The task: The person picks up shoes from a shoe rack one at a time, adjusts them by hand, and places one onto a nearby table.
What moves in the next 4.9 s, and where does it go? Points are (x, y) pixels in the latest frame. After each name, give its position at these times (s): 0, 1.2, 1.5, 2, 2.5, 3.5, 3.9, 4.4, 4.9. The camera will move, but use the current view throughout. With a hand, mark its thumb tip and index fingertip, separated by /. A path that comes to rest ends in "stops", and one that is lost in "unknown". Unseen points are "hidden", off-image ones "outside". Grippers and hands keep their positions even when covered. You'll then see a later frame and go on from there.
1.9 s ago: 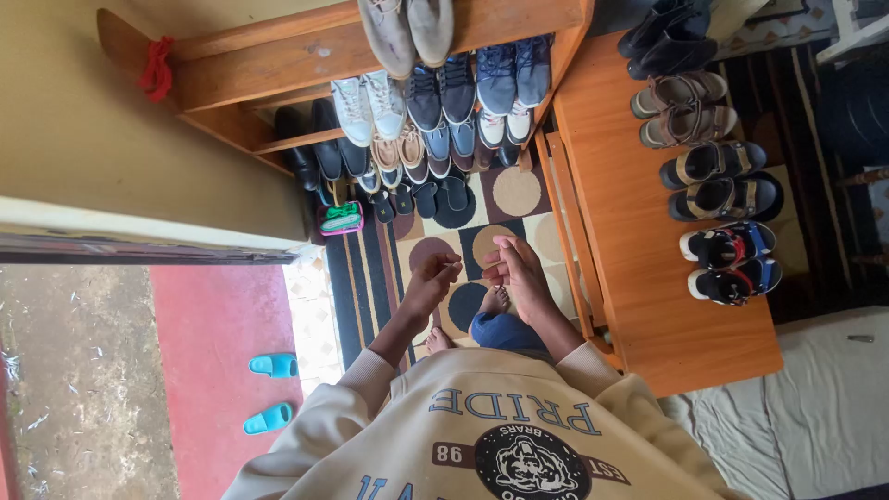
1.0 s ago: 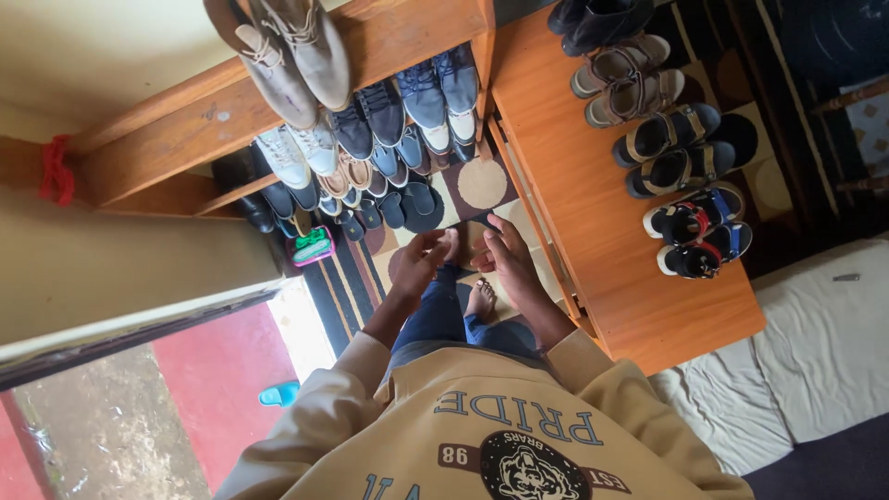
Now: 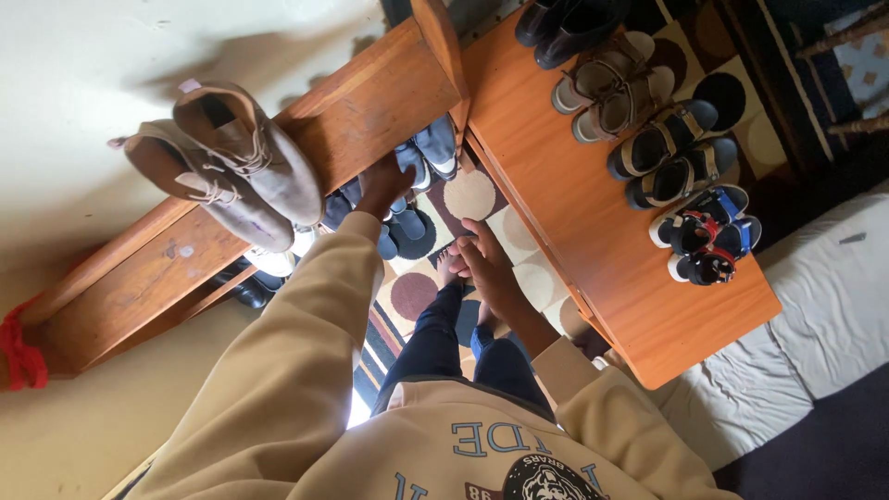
blue-grey sneaker with white sole: (408, 164) (441, 201) (484, 244) (534, 286) (566, 310) (675, 304) (691, 343) (671, 346) (691, 377)
left hand: (416, 166)/(393, 134) (413, 184)/(412, 174) (463, 226)/(464, 216) (544, 257)/(529, 251) (577, 313)/(534, 312) (619, 359)/(621, 349) (627, 380)/(606, 380) (634, 397)/(622, 388) (629, 405)/(630, 391)
right hand: (465, 241)/(462, 224) (481, 265)/(485, 243) (486, 283)/(504, 237) (523, 302)/(544, 262) (558, 336)/(572, 303) (631, 394)/(640, 397) (665, 408)/(676, 399) (650, 383)/(656, 377) (655, 443)/(668, 428)

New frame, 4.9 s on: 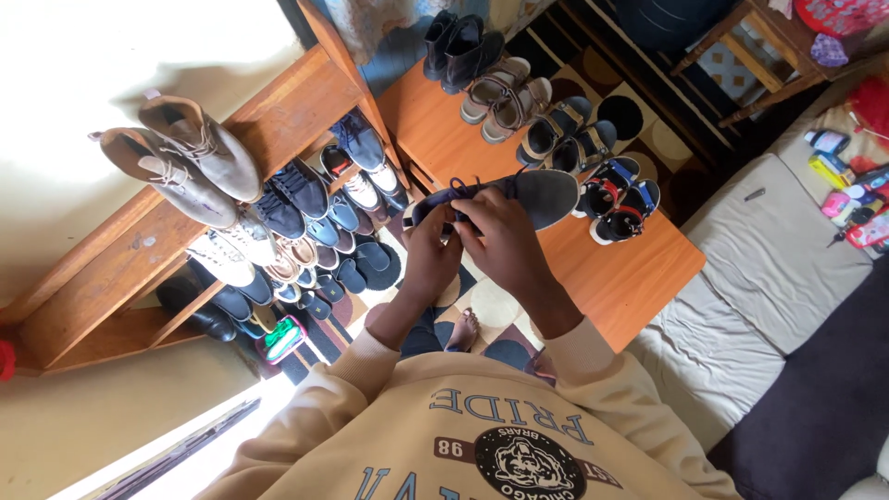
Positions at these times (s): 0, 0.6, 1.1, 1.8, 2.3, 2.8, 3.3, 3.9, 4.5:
blue-grey sneaker with white sole: (503, 199) (503, 211) (486, 206) (487, 204) (484, 209) (477, 204) (481, 207) (483, 205) (478, 211)
left hand: (460, 229)/(458, 217) (446, 211)/(476, 224) (455, 224)/(476, 231) (474, 256)/(475, 253) (453, 224)/(455, 241) (454, 223)/(454, 218) (486, 249)/(487, 245) (499, 268)/(501, 259) (497, 295)/(479, 256)
right hand: (458, 224)/(456, 203) (466, 232)/(469, 231) (486, 245)/(484, 241) (477, 246)/(496, 233) (469, 248)/(484, 240) (470, 249)/(476, 235) (525, 188)/(520, 176) (503, 215)/(493, 216) (489, 220)/(485, 211)

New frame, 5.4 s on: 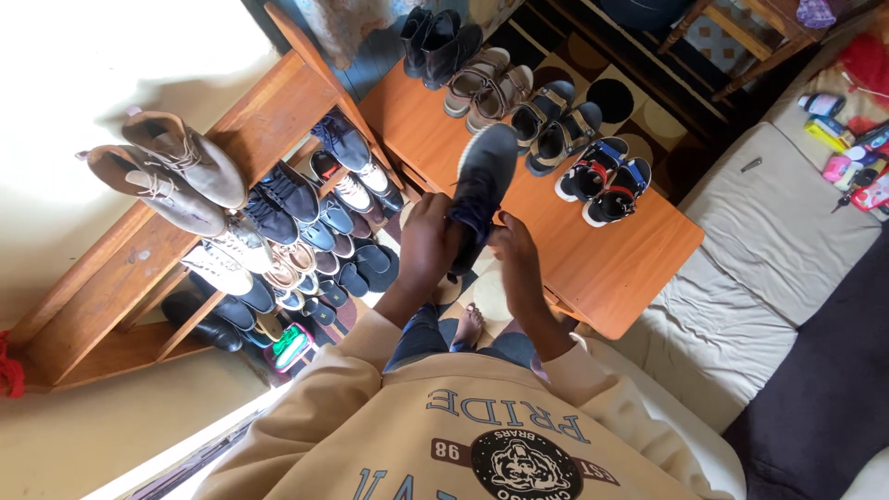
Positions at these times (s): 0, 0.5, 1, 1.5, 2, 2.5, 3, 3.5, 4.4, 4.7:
blue-grey sneaker with white sole: (479, 187) (483, 210) (481, 203) (478, 198) (515, 211) (564, 236) (626, 250) (666, 236) stops
left hand: (454, 224)/(451, 207) (473, 236)/(460, 226) (455, 239)/(455, 224) (460, 224)/(460, 186) (491, 231)/(498, 165) (548, 248)/(580, 197) (631, 241)/(625, 235) (680, 225)/(676, 218) (678, 240)/(670, 224) (680, 240)/(669, 222)
right hand: (498, 232)/(495, 219) (494, 232)/(508, 239) (483, 247)/(504, 228) (482, 236)/(490, 221) (526, 247)/(535, 225) (587, 265)/(598, 248) (661, 261)/(677, 250) (698, 248)/(703, 248) (704, 243)/(702, 242) (703, 240)/(701, 240)

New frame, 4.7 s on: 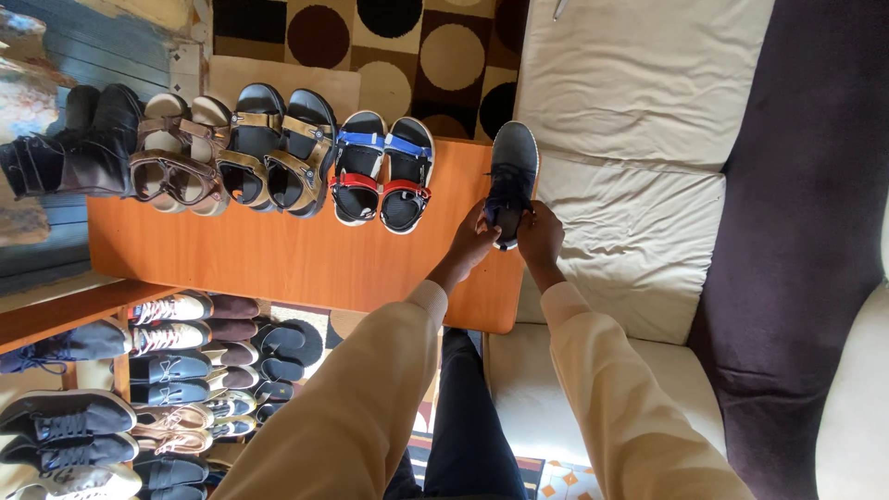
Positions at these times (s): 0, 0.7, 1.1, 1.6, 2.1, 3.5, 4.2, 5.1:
blue-grey sneaker with white sole: (511, 182) (528, 201) stops
left hand: (499, 229)/(482, 201) (469, 264)/(463, 235) (406, 350)/(407, 322) outside/(259, 482) outside outside outside (4, 424)/outside
right hand: (528, 211)/(527, 208) (543, 226)/(550, 215) (492, 298)/(495, 286) (327, 457)/(322, 436) outside outside outside outside

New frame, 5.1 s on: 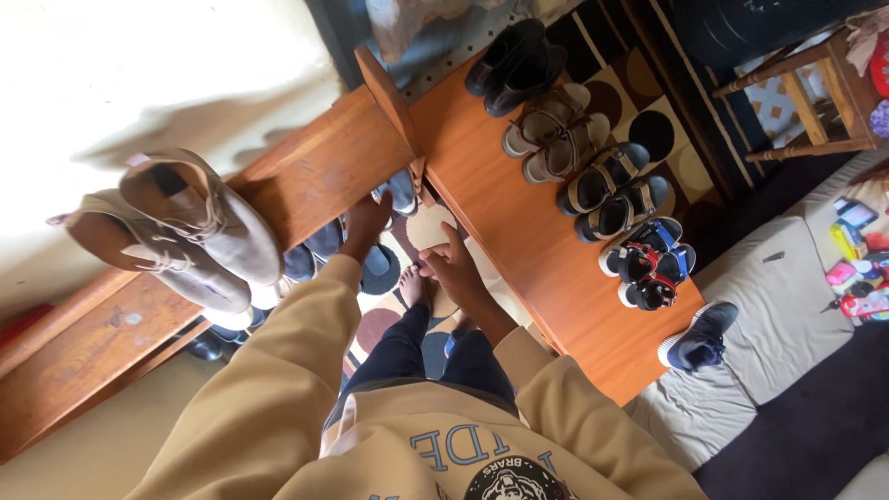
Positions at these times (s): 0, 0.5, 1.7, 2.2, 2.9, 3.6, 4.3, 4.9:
blue-grey sneaker with white sole: (399, 190) (391, 188) (480, 298) (523, 350) (518, 410) (545, 446) (602, 478) (588, 451)
left hand: (389, 192)/(372, 175) (373, 161)/(364, 146) (461, 325)/(456, 326) (519, 407)/(523, 390) (507, 495)/(502, 450) (513, 467)/(531, 459) outside/(594, 482) outside/(607, 469)
right hand: (428, 253)/(442, 226) (445, 274)/(459, 252) (506, 347)/(505, 335) (513, 406)/(547, 388) (521, 476)/(537, 466) outside outside (701, 475)/(665, 460)

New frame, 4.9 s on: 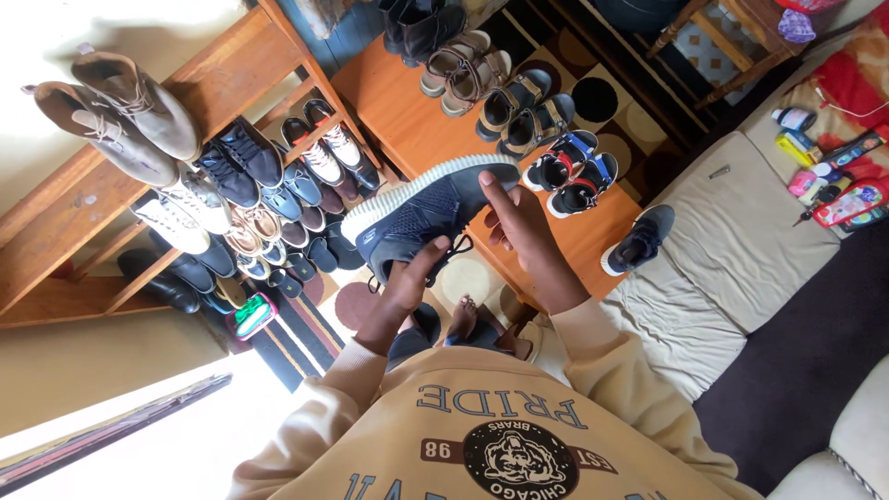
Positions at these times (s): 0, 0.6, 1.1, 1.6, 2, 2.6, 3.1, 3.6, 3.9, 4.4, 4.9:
blue-grey sneaker with white sole: (426, 212) (433, 213) (440, 197) (441, 201) (441, 205) (438, 204) (441, 214) (449, 223) (445, 229) (471, 225) (478, 216)
left hand: (440, 241)/(444, 224) (445, 243)/(447, 223) (360, 206)/(425, 199) (359, 211)/(433, 203) (366, 213)/(439, 210) (384, 217)/(441, 208) (397, 216)/(435, 215) (418, 212)/(455, 214) (486, 267)/(464, 221) (464, 261)/(450, 188) (462, 253)/(452, 201)
right hand: (487, 176)/(490, 207) (492, 184)/(492, 205) (434, 252)/(432, 226) (444, 228)/(449, 225) (434, 230)/(446, 223) (433, 260)/(443, 240) (433, 251)/(451, 254) (440, 243)/(456, 248) (460, 225)/(462, 231) (469, 217)/(471, 224) (479, 203)/(481, 213)

